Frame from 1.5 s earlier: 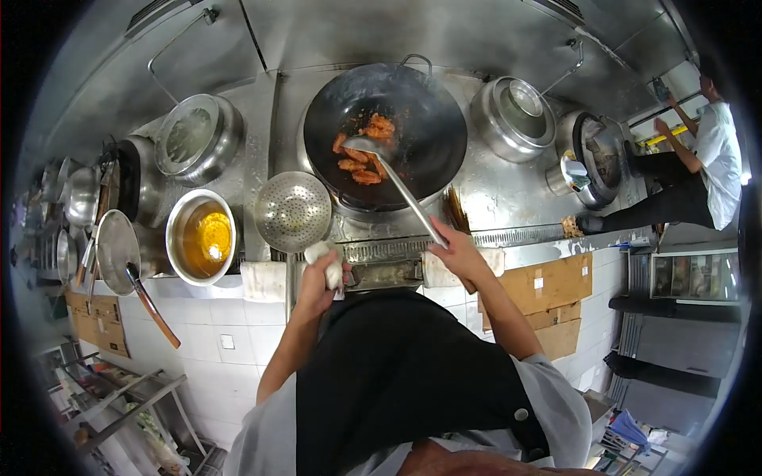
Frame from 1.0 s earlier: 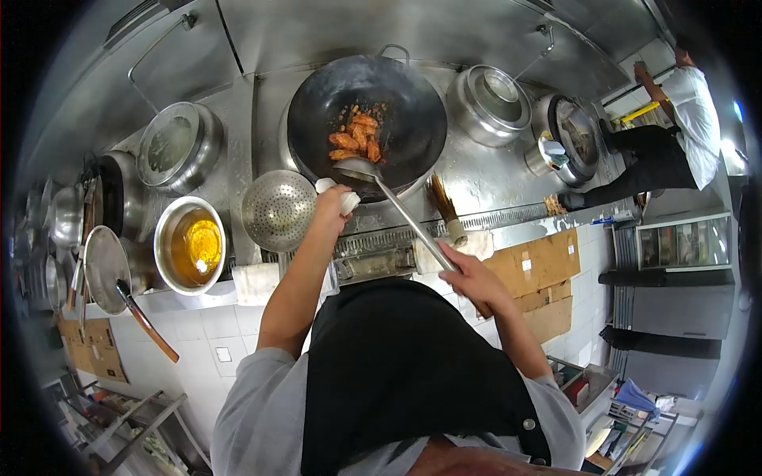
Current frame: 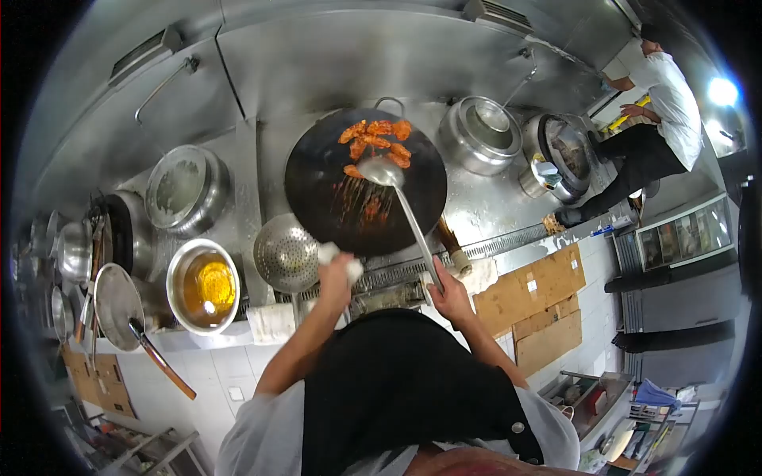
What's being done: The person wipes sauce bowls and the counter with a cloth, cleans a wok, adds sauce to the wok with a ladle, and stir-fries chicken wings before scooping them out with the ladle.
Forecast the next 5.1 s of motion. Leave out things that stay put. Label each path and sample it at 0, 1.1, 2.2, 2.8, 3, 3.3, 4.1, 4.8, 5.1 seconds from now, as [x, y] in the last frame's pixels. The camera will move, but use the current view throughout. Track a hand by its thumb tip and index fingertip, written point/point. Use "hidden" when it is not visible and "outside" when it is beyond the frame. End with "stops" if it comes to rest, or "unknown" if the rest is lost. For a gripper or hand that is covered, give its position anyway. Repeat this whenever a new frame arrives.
large black wok: [366, 182] [376, 185] [373, 176] [369, 169] [371, 169] [371, 169] [374, 174] [374, 204] [377, 178]
long steel ladle with wooden grip: [412, 220] [433, 207] [423, 206] [428, 218] [445, 176] [416, 197] [431, 220] [437, 220] [433, 235]
folded white cloth: [341, 262] [353, 277] [364, 263] [353, 242] [339, 287] [329, 328] [352, 241] [363, 305] [366, 247]
batch of sauced chicken wings: [376, 142] [385, 157] [374, 151] [367, 176] [366, 167] [366, 167] [377, 204] [386, 148] [381, 191]
left hand: [349, 252]/[347, 249] [362, 269]/[362, 268] [370, 255]/[366, 252] [347, 225]/[356, 233] [341, 274]/[342, 272] [334, 318]/[330, 313] [343, 221]/[357, 230] [369, 288]/[368, 288] [372, 238]/[369, 239]
right hand: [430, 285]/[438, 253] [462, 257]/[458, 224] [455, 253]/[449, 222] [470, 262]/[464, 234] [462, 218]/[463, 195] [426, 226]/[427, 203] [460, 264]/[456, 235] [465, 264]/[459, 232] [470, 267]/[455, 241]

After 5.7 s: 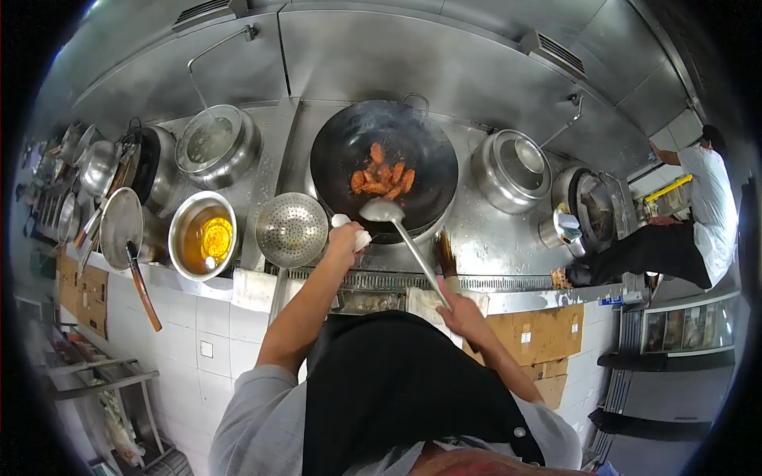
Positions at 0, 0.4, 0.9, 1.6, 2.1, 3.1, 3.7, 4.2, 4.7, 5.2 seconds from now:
large black wok: [383, 170] [379, 206] [373, 214] [352, 244] [378, 257] [364, 454] [293, 465] outside outside outside
long steel ladle with wooden grip: [419, 258] [421, 247] [442, 237] [436, 312] [416, 379] outside outside outside outside outside
folded white cloth: [351, 231] [336, 289] [332, 302] [276, 297] [292, 301] [294, 443] [241, 442] [233, 461] outside outside
batch of sauced chicken wings: [382, 176] [391, 161] [391, 167] [366, 184] [386, 235] [369, 446] [286, 450] outside outside outside
left hand: [361, 222]/[359, 224] [345, 277]/[347, 275] [342, 287]/[343, 284] [289, 293]/[288, 296] [305, 301]/[302, 299] [307, 448]/[303, 446] [250, 451]/[250, 446] [241, 468]/[240, 464] outside outside
right hand: [441, 304]/[442, 270] [449, 302]/[449, 265] [453, 297]/[460, 268] [396, 365]/[410, 349] [363, 419]/[382, 406] outside outside outside outside outside

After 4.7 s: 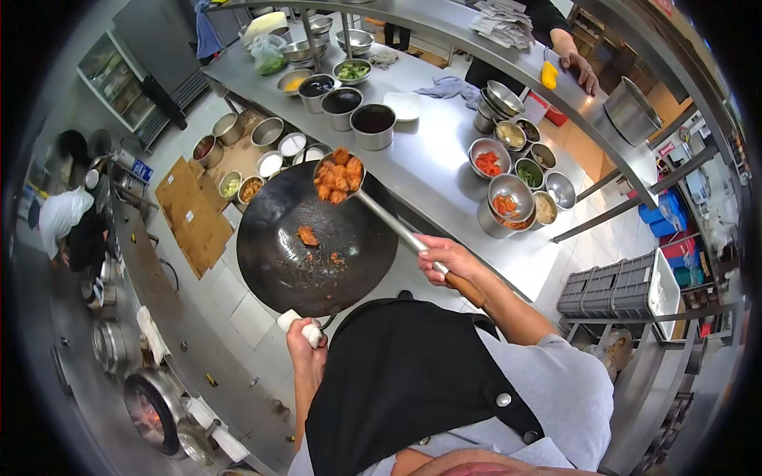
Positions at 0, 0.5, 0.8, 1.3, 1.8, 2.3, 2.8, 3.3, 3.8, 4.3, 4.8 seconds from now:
large black wok: [317, 239] [316, 213] [284, 238] [268, 274] [261, 296] [232, 348] [266, 369] [239, 293] [264, 152] [308, 92] [304, 68]
long steel ladle with wooden grip: [395, 224] [436, 127] [430, 132] [430, 135] [430, 134] [290, 309] [283, 365] [429, 136] [433, 119] [367, 122] [365, 121]
folded white cloth: [301, 327] [308, 312] [295, 335] [291, 361] [282, 377] [268, 403] [285, 420] [265, 359] [255, 240] [275, 153] [266, 117]
batch of sauced chicken wings: [338, 175] [410, 89] [405, 102] stops
left hand: [306, 317]/[303, 317] [312, 301]/[309, 300] [297, 323]/[293, 322] [289, 349]/[288, 350] [281, 365]/[280, 366] [268, 394]/[264, 395] [281, 408]/[283, 414] [259, 343]/[263, 349] [258, 227]/[258, 226] [280, 146]/[280, 147] [273, 112]/[270, 111]
right hand: [422, 250]/[409, 233] [438, 143]/[434, 135] [428, 147]/[434, 136] [431, 153]/[438, 135] [431, 161]/[435, 141] [311, 327]/[302, 304] [307, 360]/[298, 358] [434, 165]/[432, 145] [437, 141]/[443, 125] [386, 152]/[392, 136] [390, 141]/[385, 123]

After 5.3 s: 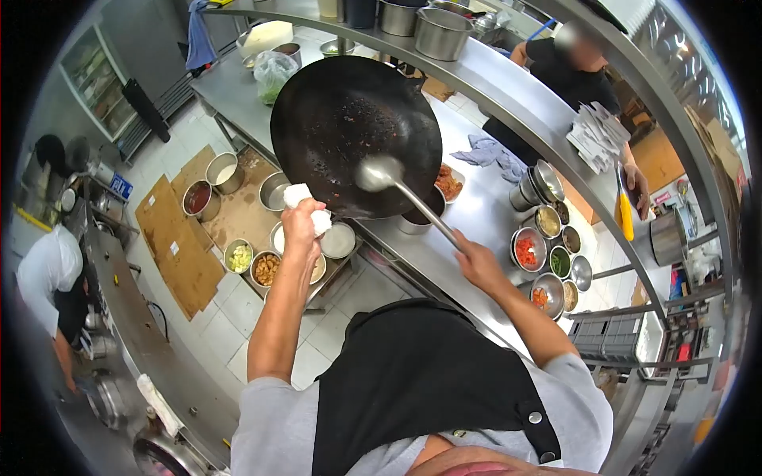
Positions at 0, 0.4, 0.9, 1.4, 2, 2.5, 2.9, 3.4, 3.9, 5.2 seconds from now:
large black wok: [356, 137] [359, 131] [368, 125] [384, 151] [269, 383] outside outside outside stops
long steel ladle with wooden grip: [430, 215] [402, 131] [514, 194] [505, 177] [318, 363] [200, 448] [142, 436] outside outside [125, 449]
folded white cloth: [307, 207] [323, 207] [368, 199] [380, 233] [307, 473] outside outside outside outside [300, 467]
left hand: [319, 203]/[311, 195] [333, 197]/[325, 194] [375, 190]/[365, 186] [389, 219]/[385, 222] [302, 467]/[301, 467] outside outside outside outside [290, 465]/[294, 462]
right hand: [456, 246]/[452, 221] [431, 173]/[429, 148] [545, 226]/[539, 203] [533, 224]/[531, 198] [368, 372]/[389, 362] [236, 453]/[248, 446] [163, 442]/[161, 438] outside outside [125, 443]/[125, 443]

